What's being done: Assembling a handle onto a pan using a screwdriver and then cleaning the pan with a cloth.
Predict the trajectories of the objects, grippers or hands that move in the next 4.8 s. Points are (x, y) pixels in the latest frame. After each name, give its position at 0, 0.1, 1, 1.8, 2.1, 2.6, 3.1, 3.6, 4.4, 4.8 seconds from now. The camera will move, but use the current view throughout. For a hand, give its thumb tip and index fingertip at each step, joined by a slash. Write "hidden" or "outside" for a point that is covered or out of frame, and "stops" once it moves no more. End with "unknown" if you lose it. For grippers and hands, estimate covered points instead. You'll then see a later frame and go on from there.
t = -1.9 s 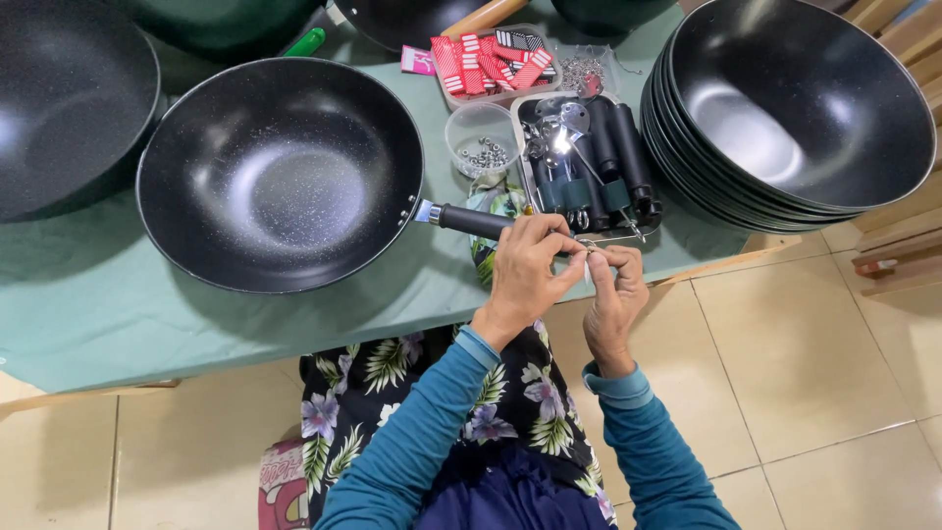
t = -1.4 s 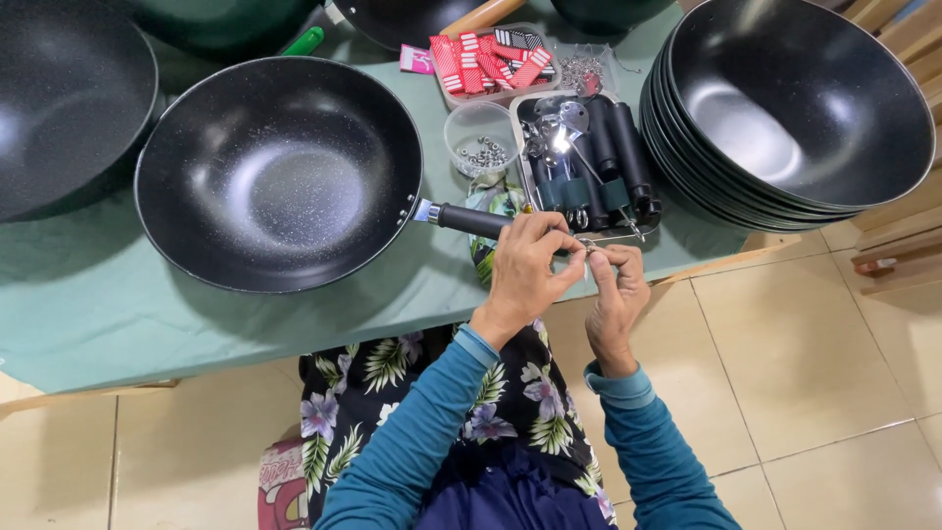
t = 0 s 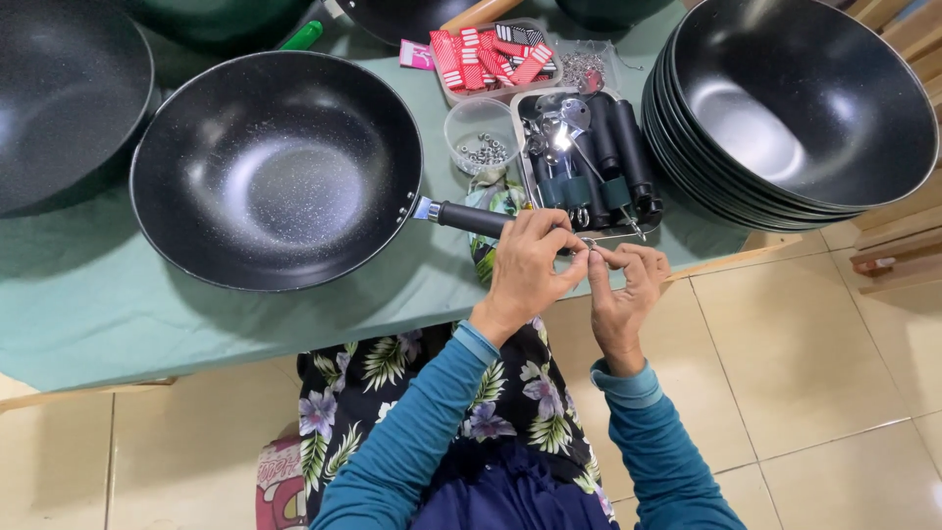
left hand: (580, 251)/(574, 252) (580, 250)/(573, 253) (582, 248)/(568, 251) (584, 244)/(580, 242) (584, 245)/(580, 245) (586, 242)/(579, 241) (586, 246)/(580, 243) (592, 241)/(590, 237) (584, 238)/(576, 239) (584, 240)/(577, 238)

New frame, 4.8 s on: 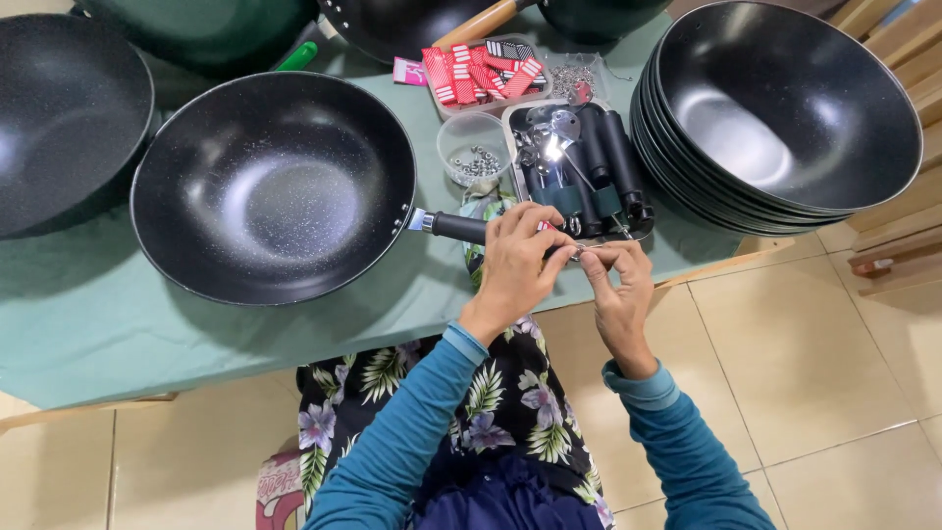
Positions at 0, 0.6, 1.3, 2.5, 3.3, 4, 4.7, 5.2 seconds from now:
red and white striped tag with small chain: (546, 228) hidden hidden hidden hidden hidden (567, 264) (571, 259)

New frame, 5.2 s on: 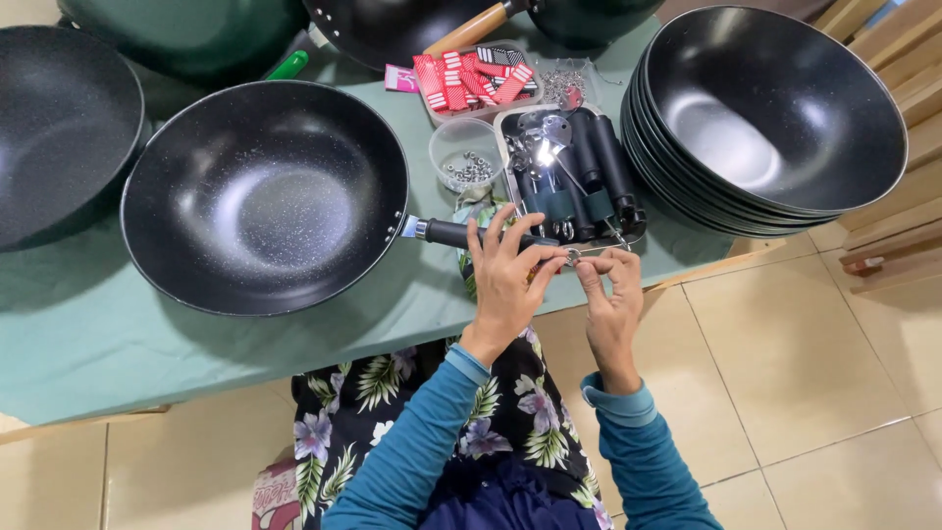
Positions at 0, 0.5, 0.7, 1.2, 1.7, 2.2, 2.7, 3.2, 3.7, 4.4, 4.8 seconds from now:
red and white striped tag with small chain: (565, 264) (569, 260) (571, 259) (575, 256) (580, 258) (574, 259) (578, 256) (586, 254) (580, 253) (577, 252) (577, 266)

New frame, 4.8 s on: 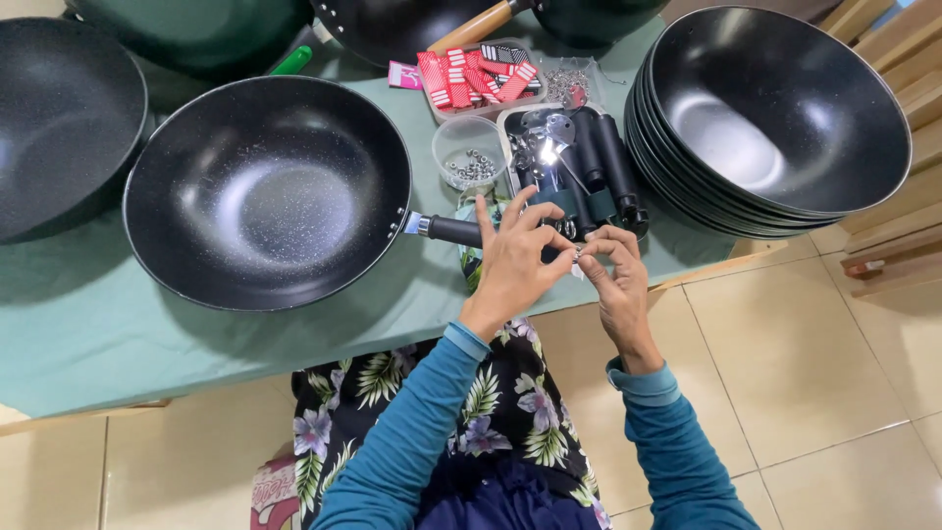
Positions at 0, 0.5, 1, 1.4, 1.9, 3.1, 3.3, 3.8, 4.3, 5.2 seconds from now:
red and white striped tag with small chain: (578, 265) (563, 269) (516, 278) (508, 307) stops
green patterned cloth: (474, 228) (474, 228) (474, 228) (474, 228) (472, 233) (498, 264) (474, 299) (470, 348) (471, 333) (511, 237)
left hand: (571, 251)/(567, 253) (564, 248)/(559, 245) (516, 248)/(514, 244) (465, 260)/(465, 253) (423, 259)/(427, 255) (519, 311)/(506, 298) (480, 282)/(493, 284) (482, 327)/(484, 290) (453, 288)/(478, 292) (422, 219)/(438, 226)
right hand: (581, 256)/(583, 255) (579, 247)/(583, 242) (566, 261)/(569, 253) (483, 276)/(483, 264) (481, 249)/(481, 250) (580, 252)/(577, 222) (549, 277)/(538, 257) (507, 324)/(510, 262) (525, 326)/(491, 309) (505, 240)/(519, 188)

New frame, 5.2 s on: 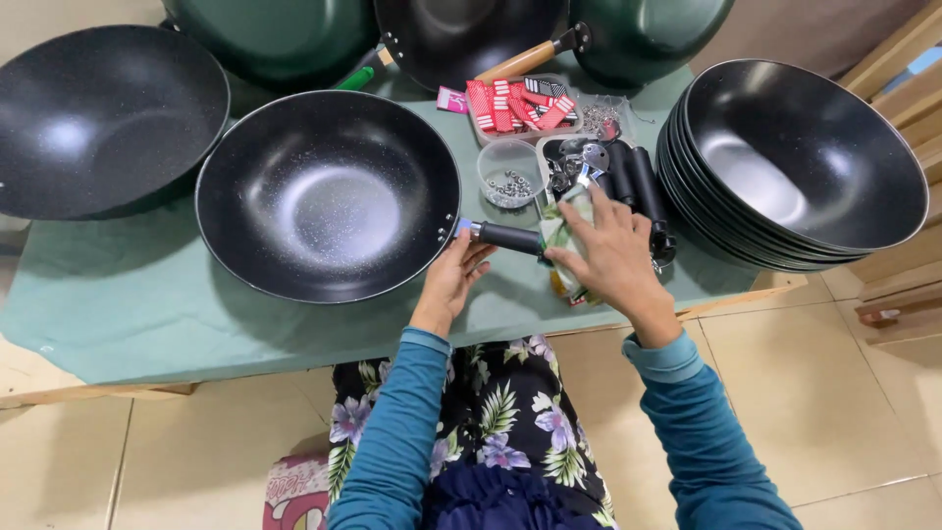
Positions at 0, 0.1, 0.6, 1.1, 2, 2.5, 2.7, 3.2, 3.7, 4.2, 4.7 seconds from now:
green patterned cloth: (568, 240) (564, 245) (464, 225) (548, 241) (582, 255) (503, 239) (588, 262) (505, 248) (556, 250) (563, 251) (570, 253)
right hand: (547, 251)/(562, 205) (543, 260)/(560, 210) (480, 239)/(460, 205) (552, 271)/(545, 223) (553, 277)/(552, 236) (500, 264)/(492, 221) (561, 281)/(555, 240) (482, 256)/(465, 220) (570, 264)/(546, 241) (466, 228)/(460, 213) (577, 276)/(565, 235)

